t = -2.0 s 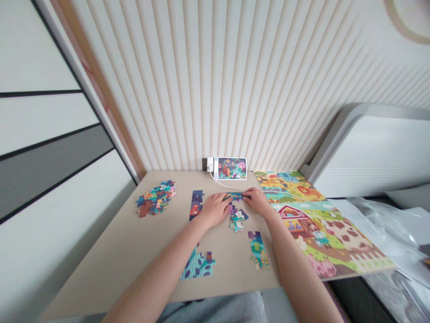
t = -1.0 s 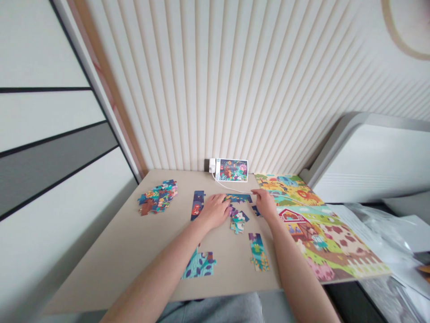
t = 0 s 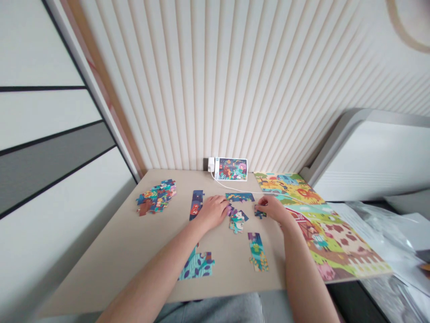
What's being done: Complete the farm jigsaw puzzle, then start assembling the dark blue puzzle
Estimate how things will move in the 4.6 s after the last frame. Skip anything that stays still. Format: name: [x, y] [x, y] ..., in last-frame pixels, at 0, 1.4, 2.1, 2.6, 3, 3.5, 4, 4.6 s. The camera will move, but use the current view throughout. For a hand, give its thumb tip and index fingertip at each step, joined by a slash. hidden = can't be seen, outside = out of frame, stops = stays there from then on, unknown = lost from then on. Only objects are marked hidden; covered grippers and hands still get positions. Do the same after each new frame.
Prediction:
dark blue puzzle piece with teal leaves: [259, 212] [254, 204] [251, 205] [251, 207] [252, 206] [252, 205] stops
right hand: [257, 207]/[259, 204] [259, 200]/[262, 207] [256, 205]/[259, 213] [256, 206]/[259, 212] [256, 204]/[257, 204] [257, 204]/[252, 200] [254, 204]/[251, 201] [253, 200]/[251, 192]

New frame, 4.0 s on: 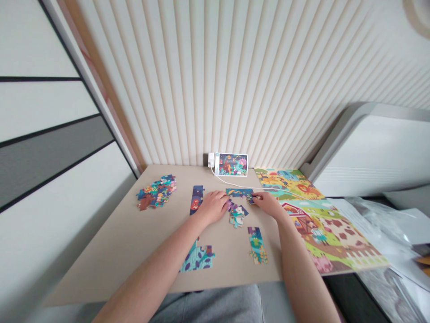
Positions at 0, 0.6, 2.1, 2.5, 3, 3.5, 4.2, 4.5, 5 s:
dark blue puzzle piece with teal leaves: [251, 200] [252, 197] [228, 232] stops
teal and blue puzzle piece: hidden hidden [210, 218] [209, 221] [214, 212] [218, 214] [257, 203] [255, 201] [245, 199]
left hand: [229, 203]/[232, 200] [228, 204]/[232, 200] [210, 228]/[211, 214] [212, 232]/[212, 214] [216, 221]/[217, 208] [218, 207]/[220, 204] [219, 214]/[223, 216] [217, 213]/[221, 217] [207, 206]/[209, 205]
right hand: [254, 200]/[251, 196] [253, 196]/[251, 188] [234, 234]/[230, 228] [233, 217]/[229, 217] [225, 219]/[222, 217] [226, 209]/[223, 212] [258, 198]/[257, 198] [256, 198]/[255, 198] [248, 195]/[248, 196]

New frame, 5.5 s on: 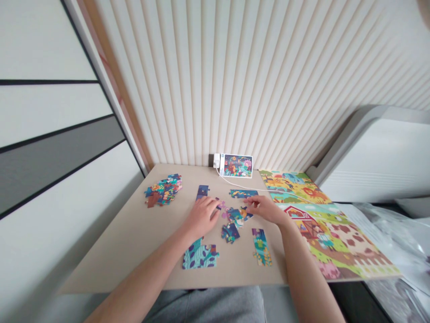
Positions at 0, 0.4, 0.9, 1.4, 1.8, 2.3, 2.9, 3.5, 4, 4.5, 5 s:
dark blue puzzle piece with orange figure: [246, 214] [247, 212] [258, 204] [256, 203] [256, 203] [256, 203] [256, 203] [256, 202] [256, 203] stops
left hand: [218, 210]/[224, 205] [224, 222]/[233, 218] [224, 222]/[231, 218] [224, 222]/[232, 218] [224, 222]/[232, 218] [224, 222]/[232, 219] [224, 222]/[232, 218] [224, 222]/[232, 218] [224, 222]/[232, 218] [224, 223]/[232, 218] [205, 209]/[214, 203]
right hand: [246, 212]/[243, 205] [248, 218]/[249, 208] [261, 202]/[260, 200] [260, 200]/[257, 199] [258, 201]/[256, 201] [258, 200]/[255, 198] [259, 200]/[256, 197] [256, 204]/[256, 197] [254, 208]/[258, 200] [255, 206]/[256, 204] [264, 205]/[257, 201]

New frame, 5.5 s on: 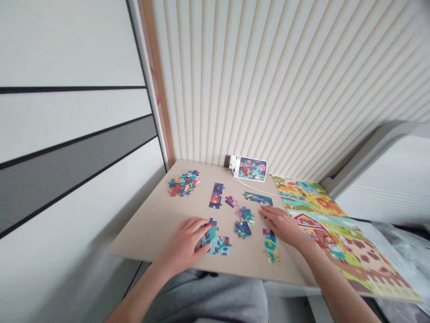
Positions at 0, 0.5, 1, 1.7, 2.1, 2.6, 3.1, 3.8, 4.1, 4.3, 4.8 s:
dark blue puzzle piece with teal leaves: [243, 230] [243, 230] [243, 230] [247, 227] [251, 226] stops
teal and red leaf-patterned puzzle section: [214, 241] [215, 241] [215, 241] [214, 236] [213, 235] [213, 229] stops
left hand: [208, 243]/[215, 227] [208, 243]/[215, 226] [208, 243]/[214, 227] [207, 237]/[209, 225] [202, 233]/[209, 227] [200, 212]/[213, 203] [201, 215]/[214, 205] [203, 214]/[214, 206] [205, 214]/[215, 207] stops
right hand: [271, 219]/[259, 211] [243, 236]/[239, 216] [247, 236]/[241, 220] [248, 235]/[241, 217] [224, 253]/[219, 232] [219, 241]/[215, 228] [217, 239]/[214, 222] [213, 239]/[211, 214] stops

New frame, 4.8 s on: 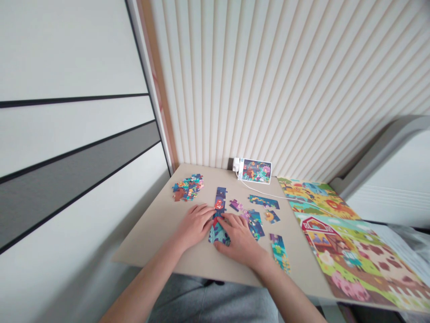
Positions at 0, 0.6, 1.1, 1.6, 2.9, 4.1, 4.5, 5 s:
dark blue puzzle piece with teal leaves: [257, 231] [257, 231] [257, 231] [257, 231] [256, 232] [279, 220] stops
teal and red leaf-patterned puzzle section: [218, 231] [218, 232] [219, 231] [220, 233] [221, 240] stops
left hand: [212, 221]/[220, 212] [212, 221]/[219, 216] [213, 221]/[218, 213] [216, 226]/[220, 214] [213, 236]/[218, 220] stops
right hand: [217, 244]/[216, 220] [215, 242]/[215, 220] [216, 239]/[215, 219] [235, 238]/[227, 235] [256, 236]/[257, 226] [246, 218]/[244, 211] [244, 222]/[241, 212] [240, 211]/[237, 205]

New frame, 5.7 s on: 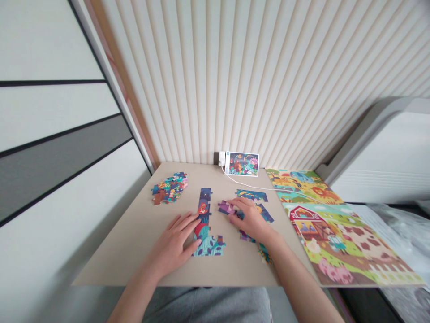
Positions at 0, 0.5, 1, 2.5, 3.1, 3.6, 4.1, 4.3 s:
teal and blue puzzle piece: hidden hidden hidden [263, 196] [260, 201] [264, 198] [242, 196] [233, 193]
purple and pink puzzle piece: [226, 207] [274, 216] hidden [271, 217] [271, 217] [271, 217] hidden hidden
right hand: [232, 214]/[228, 202] [277, 221]/[276, 211] [255, 219]/[252, 210] [269, 199]/[270, 193] [268, 199]/[268, 197] [274, 198]/[275, 194] [248, 190]/[247, 191] [239, 186]/[239, 186]

